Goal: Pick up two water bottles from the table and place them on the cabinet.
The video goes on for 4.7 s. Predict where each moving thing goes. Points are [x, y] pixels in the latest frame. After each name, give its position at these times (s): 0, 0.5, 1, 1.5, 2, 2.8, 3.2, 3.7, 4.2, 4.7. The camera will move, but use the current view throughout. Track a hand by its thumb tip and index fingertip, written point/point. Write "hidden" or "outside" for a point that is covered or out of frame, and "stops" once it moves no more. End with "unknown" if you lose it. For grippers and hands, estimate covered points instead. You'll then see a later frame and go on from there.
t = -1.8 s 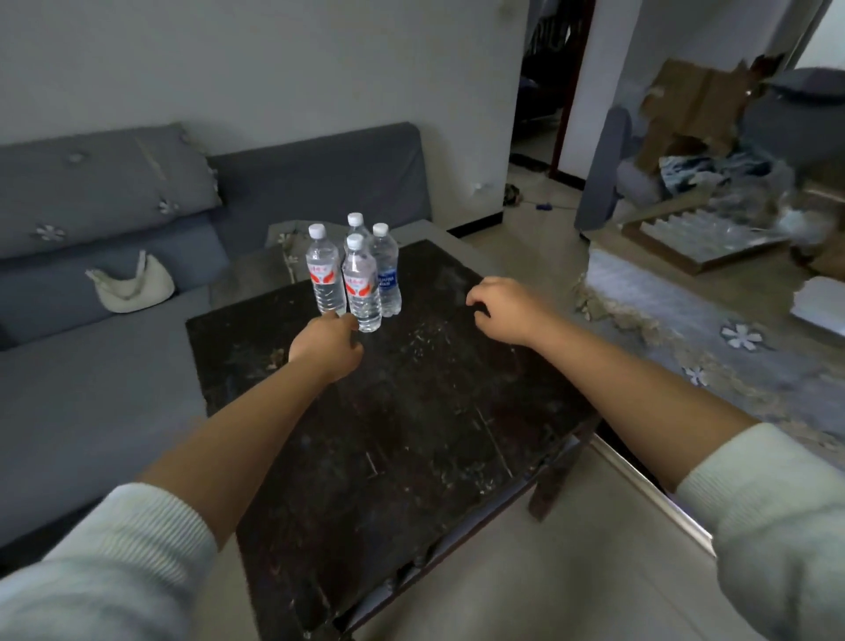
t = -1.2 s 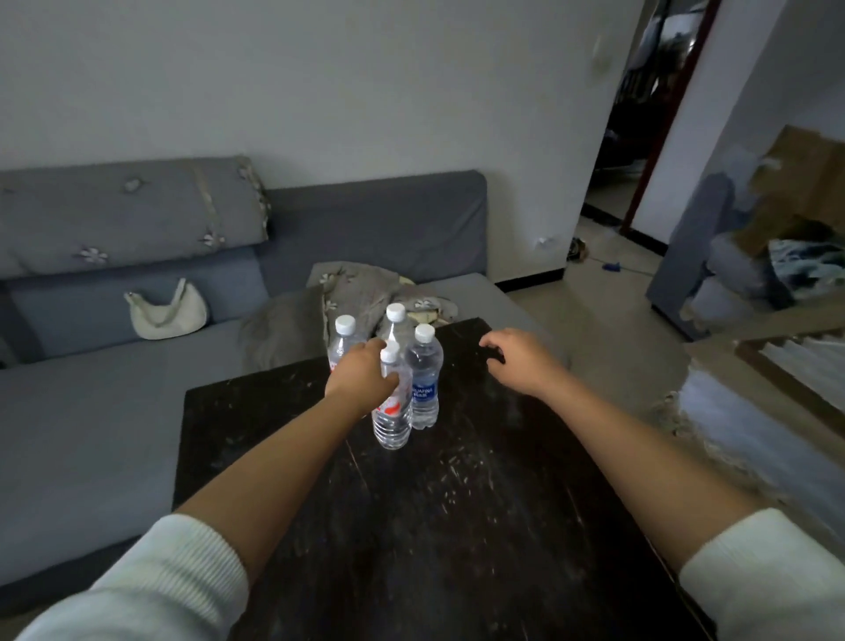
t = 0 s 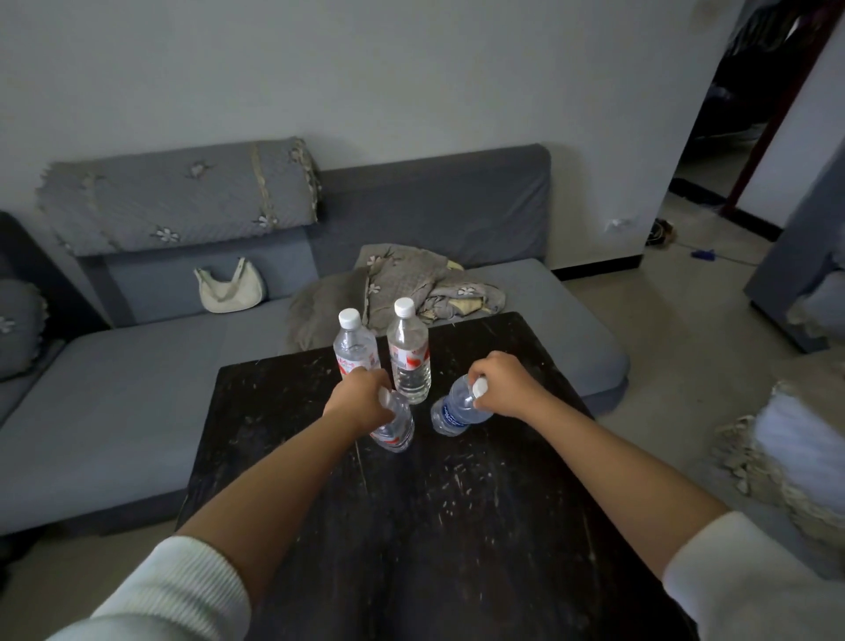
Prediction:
red-label water bottle: [392, 422] [388, 534] outside hidden hidden hidden hidden hidden hidden hidden
blue-label water bottle: [458, 407] [531, 618] hidden hidden hidden hidden hidden hidden hidden hidden
left hand: [391, 409]/[387, 386] [426, 498]/[412, 465] unknown
right hand: [473, 395]/[467, 378] [536, 583]/[538, 588] unknown

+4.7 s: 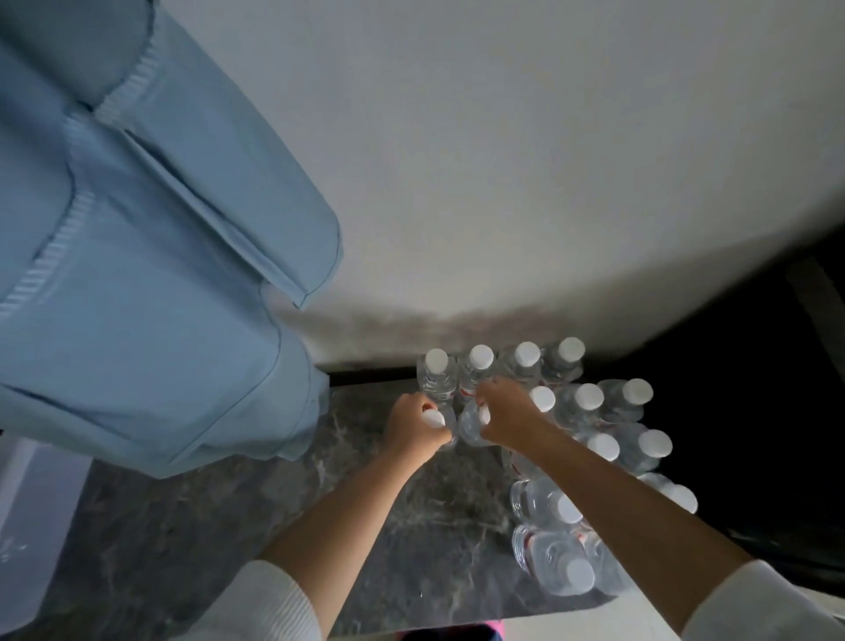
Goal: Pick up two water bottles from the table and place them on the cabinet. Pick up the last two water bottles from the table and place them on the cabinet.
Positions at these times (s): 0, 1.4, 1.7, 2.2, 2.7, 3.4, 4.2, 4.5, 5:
blue-label water bottle: [474, 422] [501, 392] stops
left hand: [442, 431]/[433, 412] [335, 508]/[348, 515] outside unknown
right hand: [482, 422]/[476, 397] [430, 451]/[413, 429] [215, 629]/[207, 614] unknown

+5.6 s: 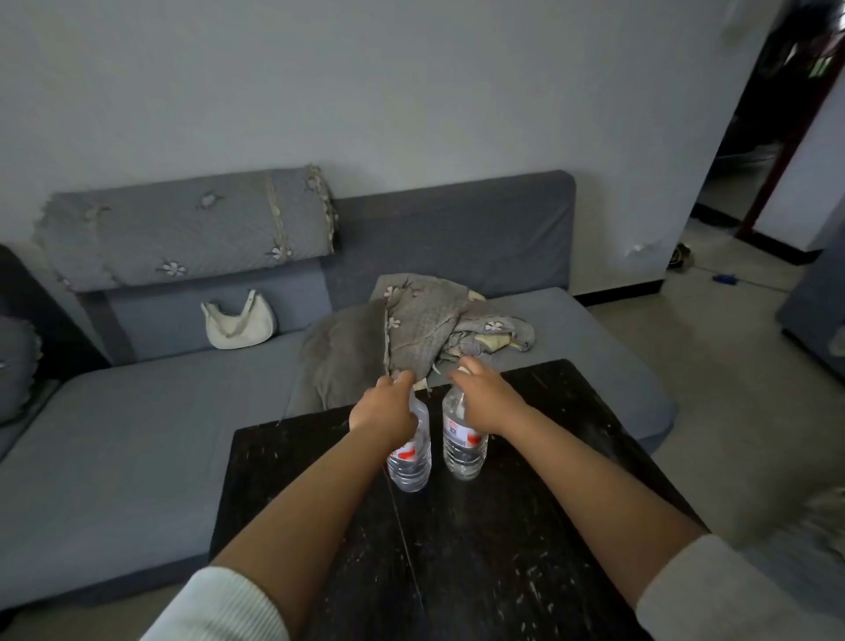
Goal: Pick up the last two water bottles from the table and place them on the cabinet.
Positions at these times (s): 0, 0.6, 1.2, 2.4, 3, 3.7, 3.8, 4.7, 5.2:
red-label water bottle: [409, 447] [412, 462] outside hidden hidden hidden hidden hidden hidden
red-label water bottle: [463, 434] [479, 459] outside hidden hidden hidden hidden hidden hidden
left hand: [407, 412]/[410, 376] [419, 444]/[401, 421] outside unknown
right hand: [468, 403]/[448, 369] [496, 472]/[488, 445] outside unknown

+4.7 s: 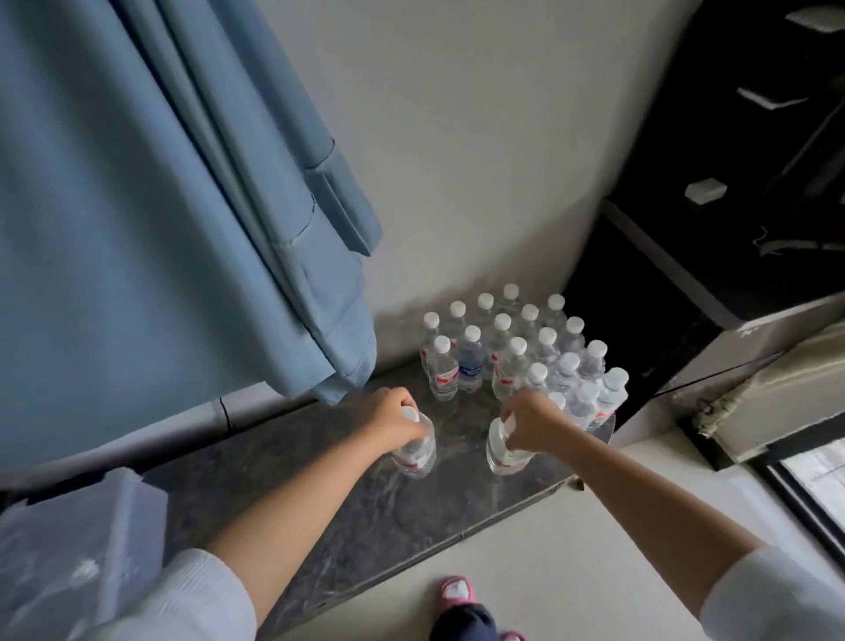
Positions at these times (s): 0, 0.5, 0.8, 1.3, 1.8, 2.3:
red-label water bottle: [413, 444] [448, 399] [456, 377] stops
red-label water bottle: [508, 445] [480, 387] [480, 380] [478, 372] stops
left hand: [429, 425]/[416, 420] [454, 391]/[442, 388] [468, 374]/[454, 373] [471, 369]/[456, 370] [465, 375]/[451, 371] [467, 368]/[450, 365]
right hand: [510, 438]/[501, 418] [491, 387]/[480, 376] [491, 378]/[478, 371] [485, 371]/[472, 363] [490, 365]/[475, 357] [491, 359]/[476, 354]

